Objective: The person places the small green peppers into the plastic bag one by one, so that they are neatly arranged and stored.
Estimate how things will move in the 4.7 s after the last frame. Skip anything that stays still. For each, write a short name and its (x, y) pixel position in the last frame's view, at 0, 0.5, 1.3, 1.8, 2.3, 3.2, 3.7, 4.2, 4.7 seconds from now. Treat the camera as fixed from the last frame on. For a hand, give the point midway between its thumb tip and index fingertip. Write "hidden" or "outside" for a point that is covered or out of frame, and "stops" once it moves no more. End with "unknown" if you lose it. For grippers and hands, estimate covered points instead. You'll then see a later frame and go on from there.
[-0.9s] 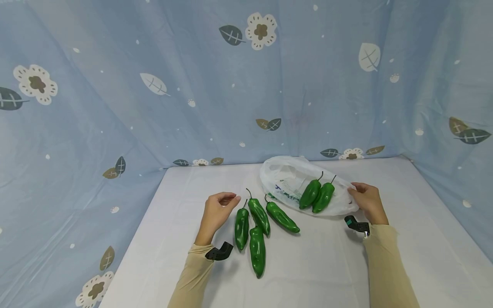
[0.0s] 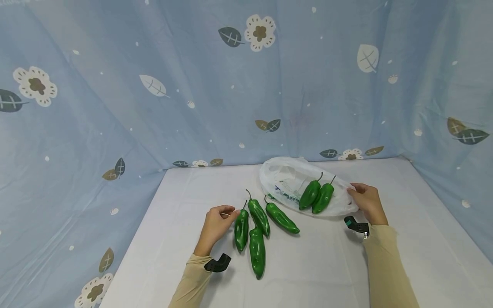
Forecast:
small green pepper: (242, 229) (242, 229) (243, 230) (242, 230) (242, 230) (241, 229) (237, 225) (238, 215) (246, 205)
left hand: (236, 212) (236, 215) (239, 221) (239, 223) (240, 224) (238, 224) (234, 218) (235, 208) (244, 199)

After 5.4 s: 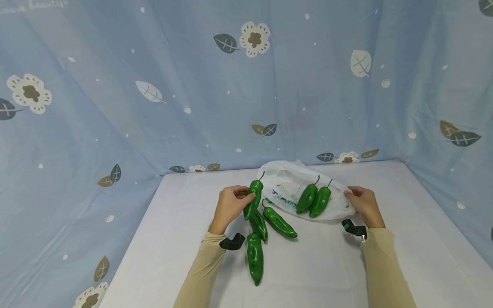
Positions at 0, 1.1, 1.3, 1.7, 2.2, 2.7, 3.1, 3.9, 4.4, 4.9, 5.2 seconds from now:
small green pepper: (253, 199) (266, 190) (268, 188) (272, 187) (275, 187) (279, 186) (283, 186) (285, 187) stops
left hand: (251, 193) (264, 184) (266, 182) (270, 181) (274, 181) (278, 180) (283, 180) (285, 182) stops

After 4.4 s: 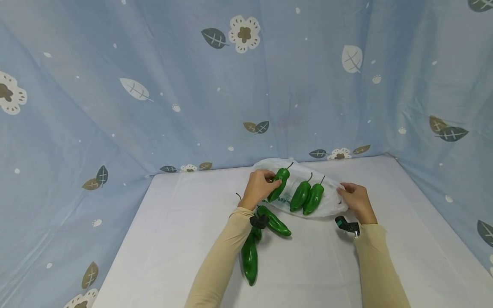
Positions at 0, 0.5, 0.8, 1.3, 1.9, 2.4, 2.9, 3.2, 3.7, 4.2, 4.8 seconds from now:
small green pepper: (279, 185) (281, 185) (282, 185) (284, 187) (285, 187) (287, 189) (288, 191) (288, 191) (290, 193) stops
left hand: (279, 180) (281, 181) (281, 180) (284, 182) (285, 183) (287, 185) (288, 186) (288, 187) (289, 188) stops

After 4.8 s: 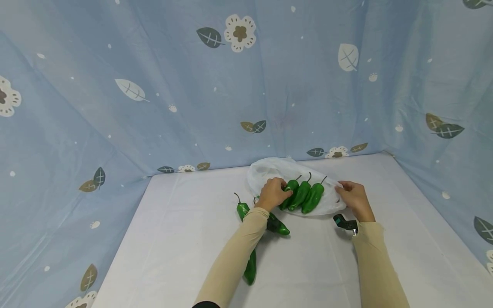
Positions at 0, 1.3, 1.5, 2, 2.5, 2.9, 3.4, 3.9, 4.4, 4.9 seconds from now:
left hand: (289, 190) (271, 181) (266, 180) (253, 185) (240, 193) (233, 200) (231, 209) (228, 218) (229, 227) (233, 233)

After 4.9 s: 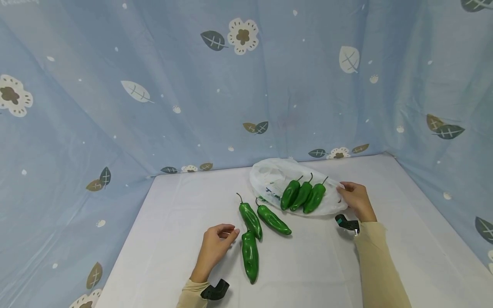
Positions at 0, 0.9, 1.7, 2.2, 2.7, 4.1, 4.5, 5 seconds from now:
small green pepper: (250, 257) (250, 257) (251, 257) (250, 256) (247, 253) (242, 241) (242, 236) (243, 233)
left hand: (235, 232) (241, 237) (246, 238) (245, 238) (242, 235) (237, 224) (237, 219) (238, 215)

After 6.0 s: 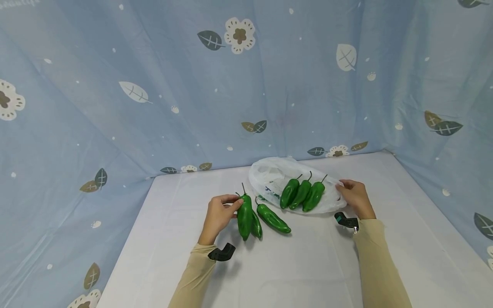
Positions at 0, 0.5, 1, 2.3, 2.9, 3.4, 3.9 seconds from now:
small green pepper: (245, 216) (248, 211) (250, 206) (259, 193) (261, 191) (266, 187) (271, 185)
left hand: (240, 201) (244, 194) (246, 189) (257, 177) (259, 177) (266, 171) (273, 170)

